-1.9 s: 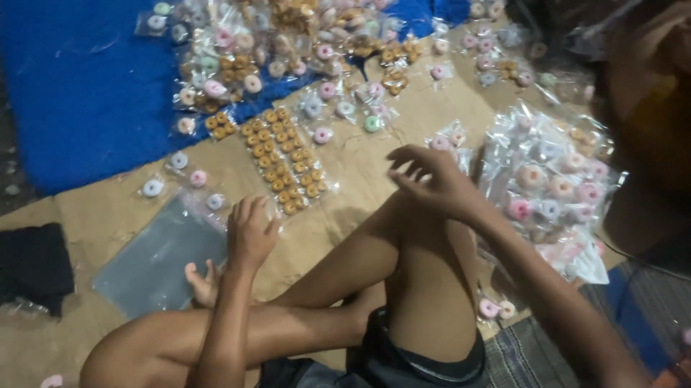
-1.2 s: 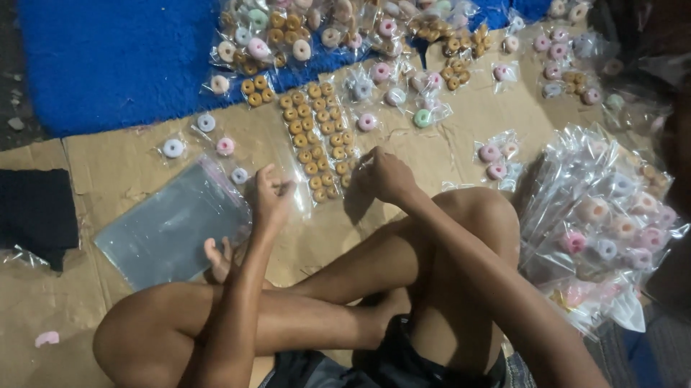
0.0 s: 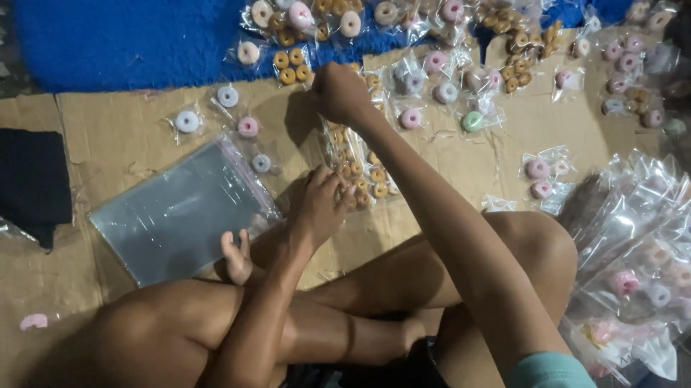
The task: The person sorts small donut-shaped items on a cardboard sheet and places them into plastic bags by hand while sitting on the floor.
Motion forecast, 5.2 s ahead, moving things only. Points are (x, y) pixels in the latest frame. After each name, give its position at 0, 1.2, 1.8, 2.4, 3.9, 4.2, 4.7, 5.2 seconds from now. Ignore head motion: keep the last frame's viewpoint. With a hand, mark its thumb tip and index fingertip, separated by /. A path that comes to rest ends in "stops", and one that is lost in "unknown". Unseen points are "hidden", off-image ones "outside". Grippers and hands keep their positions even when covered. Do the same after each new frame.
clear bag filled with brown donut packets: (358, 151) (370, 150) (365, 157) (430, 181) outside outside outside outside
left hand: (350, 188)/(343, 193) (353, 200)/(341, 208) (316, 179)/(316, 183) (373, 206)/(365, 209) (690, 314)/(654, 294) (639, 294)/(614, 261) (642, 280)/(623, 247) (463, 283)/(457, 261)
right hand: (313, 91)/(317, 98) (350, 81)/(347, 84) (384, 79)/(380, 77) (471, 91)/(470, 96) outside (683, 330)/(674, 322) (688, 317)/(681, 311) outside

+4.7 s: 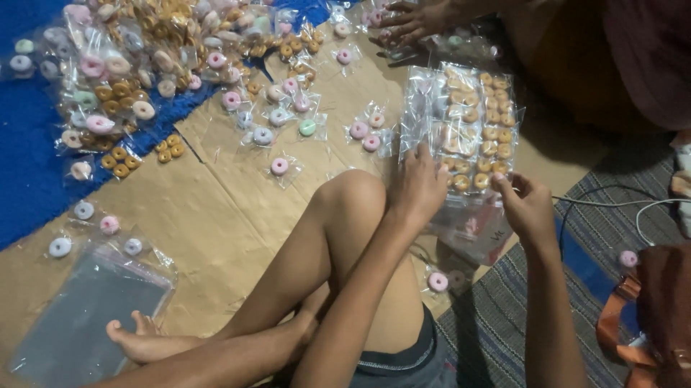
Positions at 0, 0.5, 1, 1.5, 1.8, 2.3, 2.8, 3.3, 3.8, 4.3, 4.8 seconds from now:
left hand: (446, 169)/(426, 153) (286, 250)/(273, 235) (243, 288)/(244, 283) (236, 298)/(226, 280) (109, 274)/(104, 283) (124, 275)/(120, 270) (146, 268)/(133, 268) (143, 273)/(130, 271) (137, 270)/(140, 268) (124, 272)/(126, 274) (143, 268)/(131, 273)
right hand: (490, 177)/(495, 175) (528, 224)/(558, 203) (361, 297)/(410, 225) (432, 239)/(475, 192) (217, 101)/(213, 81) (215, 193)/(225, 187) (214, 205)/(220, 197) (221, 210)/(225, 202) (221, 214)/(229, 205) (224, 210)/(234, 202) (227, 211)/(236, 202)

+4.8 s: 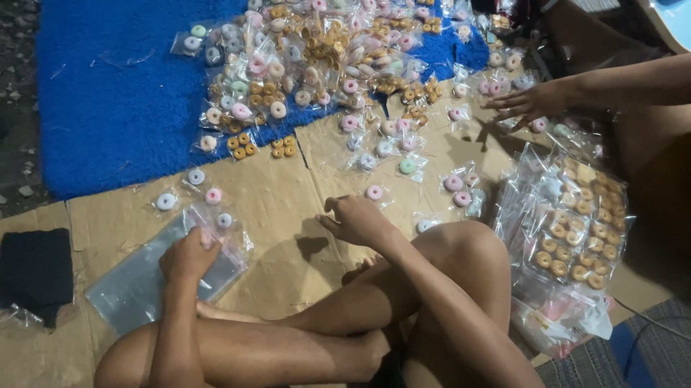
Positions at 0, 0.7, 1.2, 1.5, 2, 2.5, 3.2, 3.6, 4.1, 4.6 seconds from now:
clear plastic bag: (164, 275) (163, 273) (164, 277) (168, 275) (200, 237) (280, 223) (297, 207) (321, 215) (308, 224) (301, 225)
left hand: (220, 243)/(206, 244) (200, 239)/(199, 235) (214, 244)/(204, 243) (205, 240)/(205, 238) (188, 217)/(191, 219) (287, 215)/(284, 201) (268, 219)/(255, 200) (216, 170)/(197, 157) (322, 230)/(314, 210) (319, 225)/(307, 202)
right hand: (321, 220)/(327, 213) (321, 220)/(327, 214) (322, 221)/(329, 214) (322, 221)/(329, 216) (315, 223)/(321, 215) (310, 205)/(303, 207) (336, 162)/(333, 163) (332, 190)/(330, 203) (323, 208)/(325, 219) (326, 219)/(332, 222)

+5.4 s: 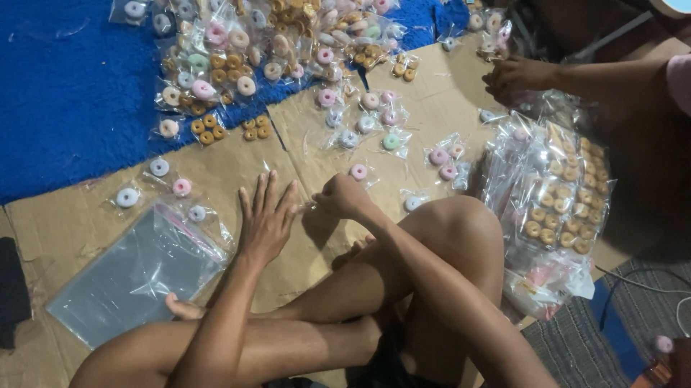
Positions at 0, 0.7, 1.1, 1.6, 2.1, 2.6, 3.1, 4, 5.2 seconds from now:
clear plastic bag: (289, 210) (289, 207) (290, 203) (291, 196) (289, 189) (279, 195) (280, 200) (278, 193) (262, 174)
small packet of four brown donuts: (367, 56) (367, 56) (367, 56) (367, 56) (374, 54) (300, 216) (296, 218) (278, 186) (249, 133)
left hand: (296, 206)/(295, 182) (292, 220)/(297, 189) (292, 208)/(287, 203) (290, 208)/(287, 206) (292, 202)/(288, 205) (284, 206)/(289, 198) (286, 212)/(289, 198) (287, 193)/(286, 189) (310, 206)/(307, 207)
right hand: (315, 200)/(319, 204) (321, 202)/(325, 207) (317, 205)/(324, 207) (346, 159)/(353, 147) (375, 87)/(369, 76) (324, 230)/(315, 215) (314, 208)/(315, 210) (290, 188)/(287, 181) (277, 171)/(261, 139)

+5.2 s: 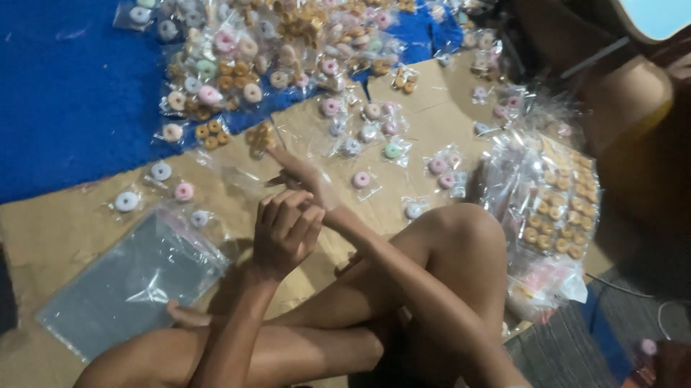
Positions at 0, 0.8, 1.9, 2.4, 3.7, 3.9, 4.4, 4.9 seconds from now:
clear plastic bag: (275, 178) (287, 206) (290, 206) (269, 209) (271, 206) (291, 198) (284, 201) (276, 203)
small packet of four brown donuts: (261, 138) (292, 166) (293, 164) (277, 163) (259, 160) stops
small packet of four brown donuts: (405, 80) (405, 80) (405, 80) (405, 80) (402, 78) (408, 84) (423, 98) (318, 229)
left hand: (321, 211)/(318, 212) (270, 200)/(260, 205) (259, 191)/(261, 198) (234, 188)/(240, 196) (265, 196)/(238, 168) (318, 246)/(302, 223) (292, 232)/(294, 231) (287, 223)/(286, 226)
right hand: (285, 176)/(270, 145) (298, 189)/(300, 160) (283, 213)/(282, 179) (263, 224)/(257, 197) (400, 107)/(390, 89) (407, 123)/(395, 87) (428, 114)/(423, 103) (346, 227)/(329, 218)

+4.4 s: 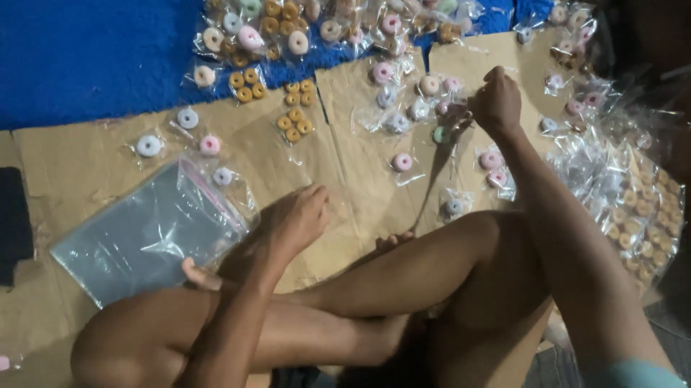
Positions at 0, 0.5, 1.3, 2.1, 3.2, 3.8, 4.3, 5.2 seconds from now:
clear plastic bag: (315, 172) (308, 175) (314, 181) (298, 180) (290, 179) (306, 174) (296, 171) (305, 171)
small packet of four brown donuts: (294, 125) (294, 125) (289, 127) (274, 138) (300, 129) (300, 129) (300, 129) (297, 114)
small packet of four brown donuts: (491, 78) (356, 224) (340, 203) (313, 165) (293, 172) (302, 165) (285, 142) (287, 148)
left hand: (318, 207)/(321, 207) (317, 198)/(314, 201) (324, 186)/(326, 182) (319, 181)/(319, 169) (277, 154)/(270, 151) (285, 160)/(261, 135) (286, 157)/(260, 133) (288, 156)/(273, 136)
right hand: (490, 97)/(487, 83) (382, 216)/(366, 203) (352, 204)/(336, 186) (326, 194)/(307, 164) (315, 212)/(295, 186) (310, 202)/(295, 167) (290, 172)/(278, 140) (288, 175)/(291, 120)

